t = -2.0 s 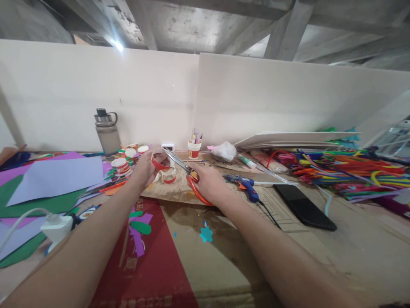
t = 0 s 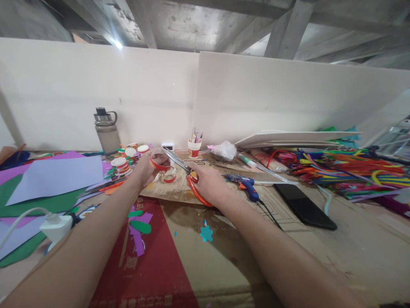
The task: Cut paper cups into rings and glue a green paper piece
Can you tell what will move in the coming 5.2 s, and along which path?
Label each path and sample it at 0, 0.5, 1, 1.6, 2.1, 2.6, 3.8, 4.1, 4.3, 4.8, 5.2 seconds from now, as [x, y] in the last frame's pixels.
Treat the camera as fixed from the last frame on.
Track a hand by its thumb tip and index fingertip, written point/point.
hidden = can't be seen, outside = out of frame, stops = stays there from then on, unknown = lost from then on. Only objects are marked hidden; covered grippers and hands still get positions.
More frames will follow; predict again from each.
scissors with red and yellow handles: [190, 173] [190, 173] [190, 173] [193, 172] [199, 164] hidden [203, 166] [204, 177] [205, 177] [207, 178] [204, 176]
red paper cup ring: [161, 161] [159, 159] [160, 161] [160, 161] hidden hidden [167, 172] stops
red paper cup ring: [169, 177] [169, 177] [169, 177] [169, 177] hidden hidden [152, 154] [152, 164] [150, 172] [152, 169] [151, 167]
left hand: [173, 157]/[167, 159] [167, 151]/[164, 155] [173, 158]/[170, 158] [171, 159]/[170, 163] unknown
right hand: [190, 177]/[185, 166] [191, 177]/[185, 169] [190, 177]/[185, 167] [191, 174]/[187, 168] [184, 165]/[191, 165] unknown

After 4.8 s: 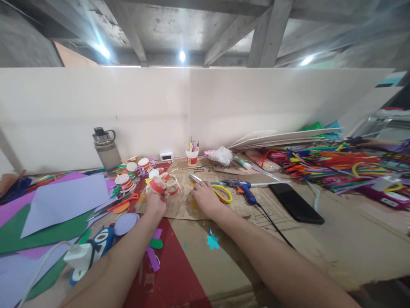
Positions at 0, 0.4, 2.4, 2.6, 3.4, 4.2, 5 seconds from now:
scissors with red and yellow handles: [209, 187] [206, 188] [206, 188] [205, 188] [194, 180] [188, 189] [188, 192]
red paper cup ring: [158, 186] [157, 184] [162, 184] [163, 185] [168, 187] [160, 180] [159, 182]
left hand: [166, 185]/[161, 186] [164, 184]/[161, 184] [170, 181]/[164, 184] [172, 182]/[167, 185] [173, 180]/[170, 179] [164, 178]/[160, 173] [165, 175]/[161, 175]
right hand: [196, 192]/[194, 194] [188, 196]/[186, 197] [187, 184]/[188, 190] [209, 192]/[209, 193] [195, 187]/[189, 173] [187, 194]/[185, 182] [189, 196]/[183, 190]

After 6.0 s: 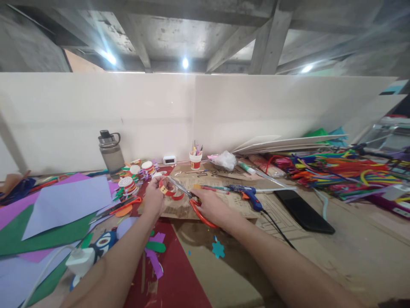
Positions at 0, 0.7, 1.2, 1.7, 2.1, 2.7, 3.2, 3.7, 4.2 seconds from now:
left hand: [170, 178]/[167, 180] [170, 179]/[167, 180] [170, 178]/[167, 179] [174, 181]/[170, 178] [175, 183]/[168, 182] [173, 179]/[168, 180] [178, 183]/[173, 181] [177, 182]/[173, 184] [172, 179]/[168, 178]

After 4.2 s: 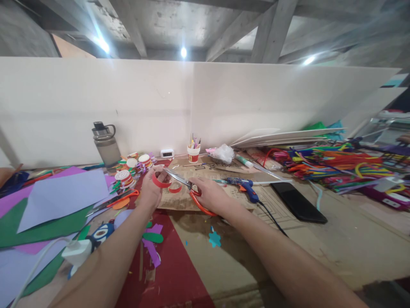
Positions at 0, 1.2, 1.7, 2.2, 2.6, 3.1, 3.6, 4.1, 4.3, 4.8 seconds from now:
left hand: [169, 172]/[164, 170] [167, 171]/[164, 169] [174, 174]/[170, 172] [175, 174]/[170, 175] [168, 171]/[166, 171] [171, 174]/[169, 172] [169, 171]/[165, 170] [175, 174]/[171, 171] [175, 175]/[170, 177] [170, 171]/[167, 171]

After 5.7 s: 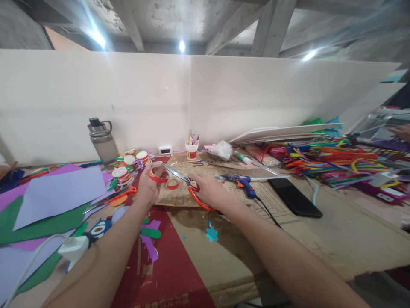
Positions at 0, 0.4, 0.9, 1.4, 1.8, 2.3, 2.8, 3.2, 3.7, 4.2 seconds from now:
scissors with red and yellow handles: [191, 184] [193, 178] [198, 183] [207, 183] [207, 183] [201, 185] [200, 187] [197, 179] [178, 183] [187, 183]
red paper cup ring: [158, 174] [159, 175] [169, 177] [183, 182] [184, 187] [183, 196] [185, 198] [183, 196] hidden hidden
left hand: [168, 167]/[163, 167] [167, 168]/[164, 170] [166, 174]/[162, 174] [175, 184]/[177, 178] [168, 184]/[174, 175] [169, 181]/[172, 179] [191, 201]/[191, 186] [182, 181]/[181, 180] [182, 177]/[183, 174] [189, 182]/[189, 181]
right hand: [193, 187]/[186, 178] [193, 182]/[190, 176] [202, 188]/[200, 180] [185, 181]/[186, 169] [183, 196]/[182, 175] [204, 180]/[205, 177] [203, 192]/[200, 179] [201, 183]/[201, 167] [185, 186]/[184, 175] [184, 180]/[186, 179]

